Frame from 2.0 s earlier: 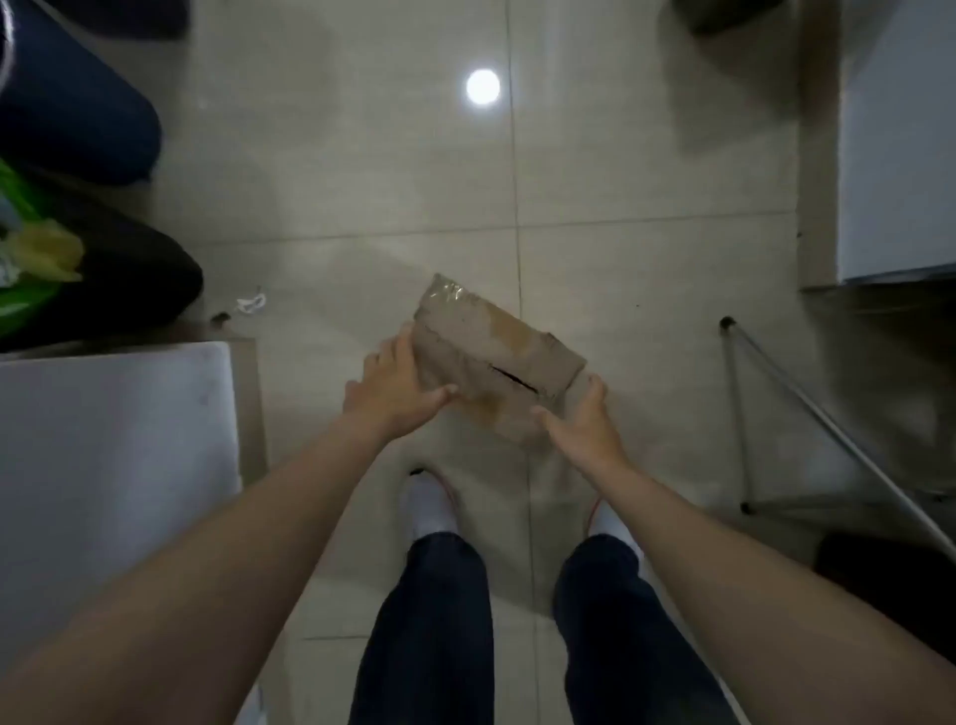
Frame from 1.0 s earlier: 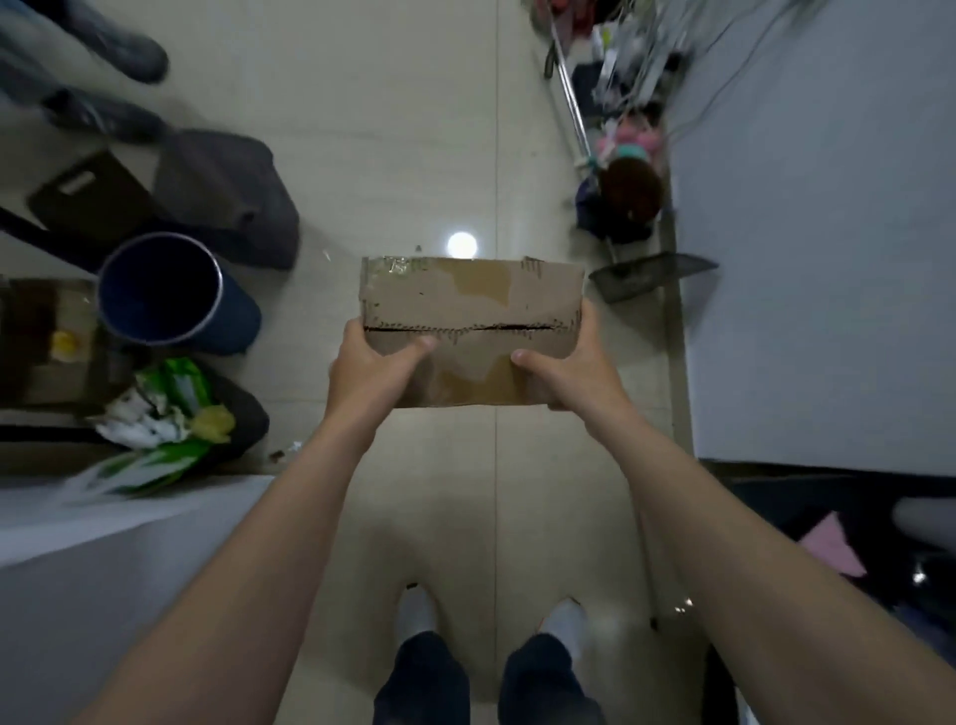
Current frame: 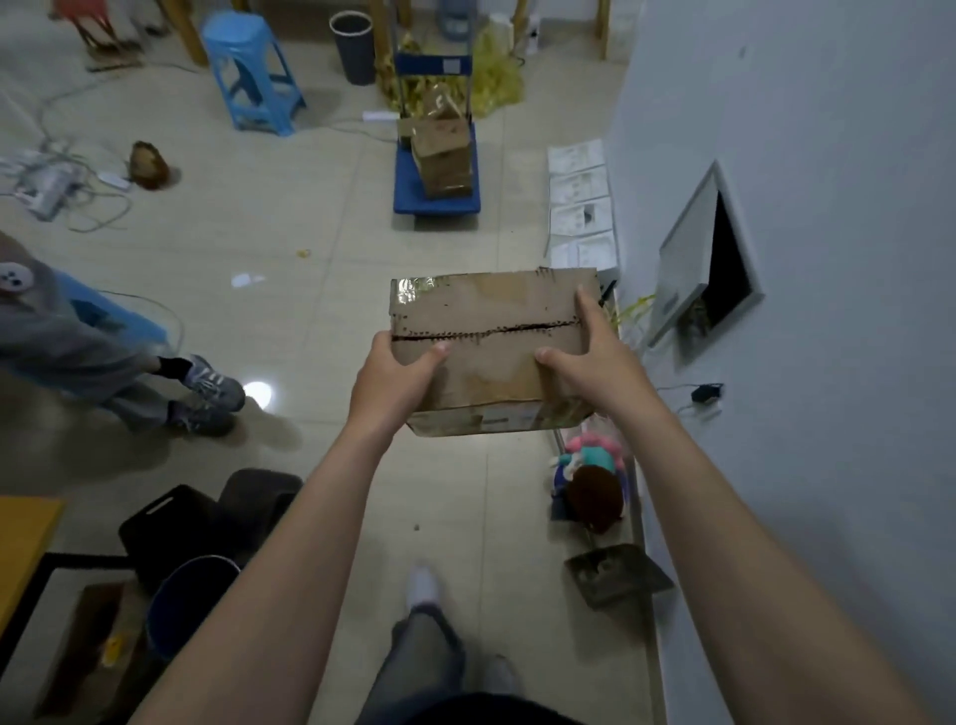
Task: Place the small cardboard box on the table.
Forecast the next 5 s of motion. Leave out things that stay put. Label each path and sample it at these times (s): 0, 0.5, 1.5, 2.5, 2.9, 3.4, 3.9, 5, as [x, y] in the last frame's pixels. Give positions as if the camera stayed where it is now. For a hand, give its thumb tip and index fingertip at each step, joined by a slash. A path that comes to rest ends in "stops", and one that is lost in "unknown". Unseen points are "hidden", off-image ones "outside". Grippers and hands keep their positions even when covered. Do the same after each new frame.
small brown cardboard box: [496, 350] [441, 131] outside outside outside outside outside outside
left hand: [448, 338]/[422, 336] [401, 100]/[381, 110] outside outside outside outside outside outside
right hand: [538, 343]/[581, 280] [464, 101]/[498, 69] outside outside outside outside outside outside

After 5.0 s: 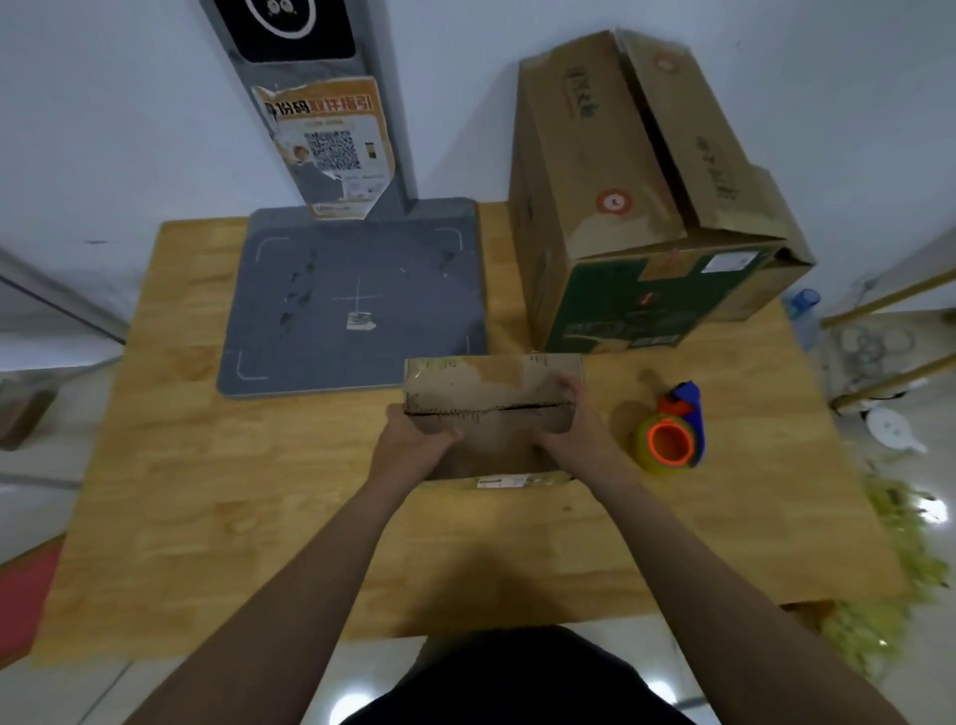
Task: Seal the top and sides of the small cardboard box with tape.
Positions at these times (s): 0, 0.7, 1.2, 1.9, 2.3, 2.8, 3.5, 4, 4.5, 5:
blue and orange tape dispenser: [674, 431] [668, 419] [654, 432] [659, 335] [582, 257] [520, 274] [505, 349] [513, 364] [525, 359] [543, 451]
left hand: [462, 427]/[414, 411] [530, 385]/[501, 335] [630, 382]/[608, 338] [586, 316]/[585, 327] [501, 205]/[530, 269] [429, 270]/[444, 284] [406, 357]/[420, 365] [391, 374]/[393, 384] [407, 400]/[411, 417] [417, 506]/[421, 517]
right hand: [529, 437]/[559, 375] [663, 419]/[675, 402] [689, 455]/[695, 444] [727, 373]/[733, 312] [666, 291]/[650, 210] [575, 307]/[548, 224] [545, 371]/[512, 318] [535, 393]/[504, 356] [550, 421]/[544, 387] [578, 525]/[581, 504]

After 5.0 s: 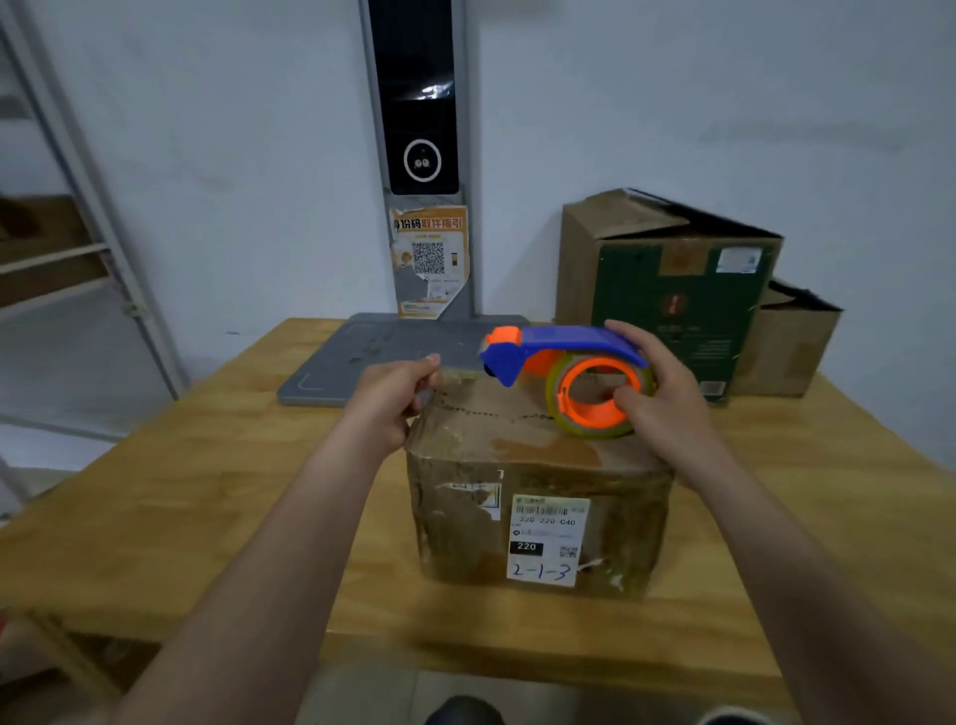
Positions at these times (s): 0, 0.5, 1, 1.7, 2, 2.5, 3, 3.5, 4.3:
small brown cardboard box: [538, 478] [538, 478] [538, 478] [538, 478] [538, 478] [537, 496] [471, 480] [420, 441] [415, 441]
blue and orange tape dispenser: [575, 374] [552, 360] [593, 367] [582, 384] [581, 385] [581, 383] [522, 369] [468, 349] [463, 349]
left hand: [441, 361]/[442, 374] [411, 368]/[409, 391] [386, 378]/[379, 395] [392, 406]/[386, 426] [415, 424]/[409, 455] [403, 471]/[407, 435] [387, 367]/[382, 405] [349, 364]/[343, 391] [393, 394]/[382, 368]
right hand: [611, 386]/[608, 321] [597, 363]/[571, 299] [647, 366]/[611, 304] [630, 386]/[599, 324] [628, 389]/[602, 324] [630, 394]/[611, 325] [566, 379]/[555, 317] [502, 349]/[495, 298] [498, 342]/[480, 293]

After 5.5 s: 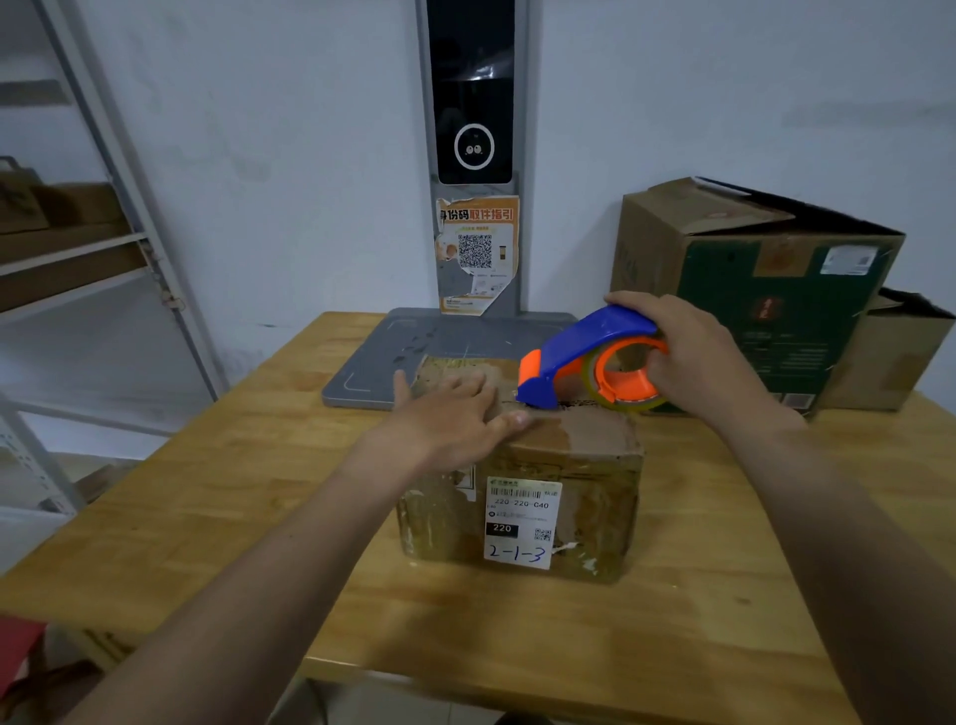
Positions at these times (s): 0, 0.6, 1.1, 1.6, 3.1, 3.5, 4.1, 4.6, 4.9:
small brown cardboard box: [518, 469] [491, 468] [475, 470] [475, 474] [484, 464] [483, 463] [468, 446] [474, 441] [475, 442]
blue and orange tape dispenser: [599, 359] [573, 358] [610, 353] [649, 367] [698, 403] [703, 390] [607, 454] [630, 487] [632, 504]
left hand: [525, 409]/[501, 385] [517, 416]/[500, 378] [497, 419]/[479, 383] [542, 427]/[507, 385] [597, 426]/[555, 377] [593, 428]/[545, 385] [524, 406]/[536, 377] stops
right hand: [635, 354]/[613, 294] [613, 359]/[606, 293] [659, 350]/[639, 274] [696, 375]/[671, 315] [761, 414]/[732, 344] [764, 405]/[742, 336] [625, 496]/[619, 412] [646, 536]/[650, 448] [647, 552]/[646, 467]

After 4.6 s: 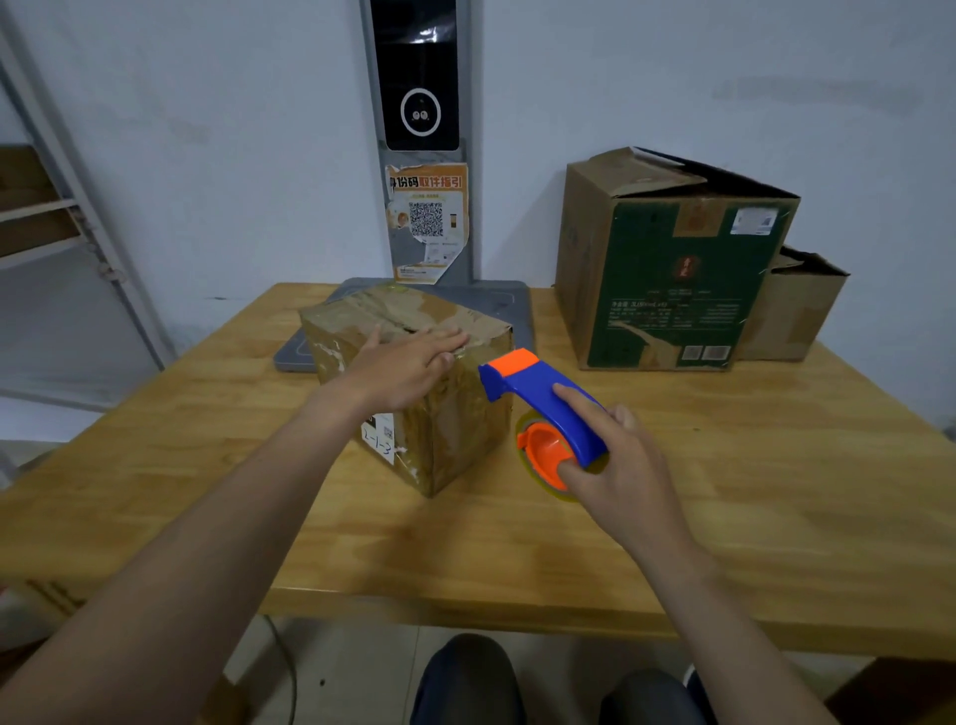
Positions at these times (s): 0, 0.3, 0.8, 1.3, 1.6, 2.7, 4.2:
small brown cardboard box: [411, 384] [410, 385] [410, 385] [411, 384] [409, 385] [406, 389] [504, 387]
blue and orange tape dispenser: [547, 416] [549, 431] [534, 420] [547, 457] [559, 452] [509, 342] [560, 338]
left hand: [452, 348]/[467, 329] [452, 349]/[472, 326] [453, 347]/[479, 329] [451, 348]/[478, 332] [447, 353]/[478, 335] [405, 411]/[385, 346] [458, 312]/[474, 344]
right hand: [561, 458]/[563, 380] [562, 472]/[560, 398] [552, 414]/[533, 366] [546, 426]/[537, 414] [569, 440]/[559, 409] [523, 353]/[529, 300] [596, 365]/[579, 297]

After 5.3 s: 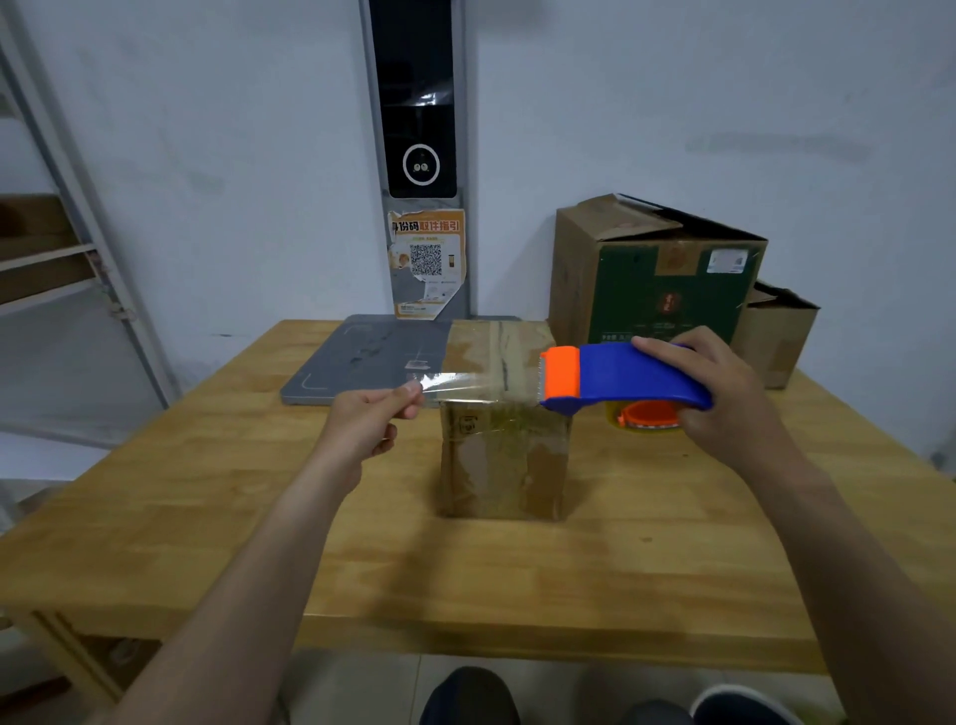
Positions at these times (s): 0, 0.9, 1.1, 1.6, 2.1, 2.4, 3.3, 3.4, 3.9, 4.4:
blue and orange tape dispenser: [627, 381] [597, 385] [596, 385] [593, 392] [588, 396] [589, 396] [589, 396] [589, 395] [600, 392] [625, 395]
left hand: [415, 379]/[422, 398] [426, 390]/[435, 405] [425, 389]/[438, 403] [425, 385]/[420, 370] [432, 401]/[437, 420] [434, 364]/[427, 366] [481, 387]/[461, 348] [479, 387]/[473, 362] [480, 388]/[469, 371] [457, 381]/[450, 372]
right hand: [665, 400]/[642, 332] [638, 405]/[601, 347] [629, 406]/[600, 349] [624, 417]/[600, 357] [619, 425]/[600, 360] [620, 425]/[601, 361] [620, 426]/[598, 358] [621, 425]/[597, 359] [640, 417]/[609, 352] [663, 413]/[642, 356]

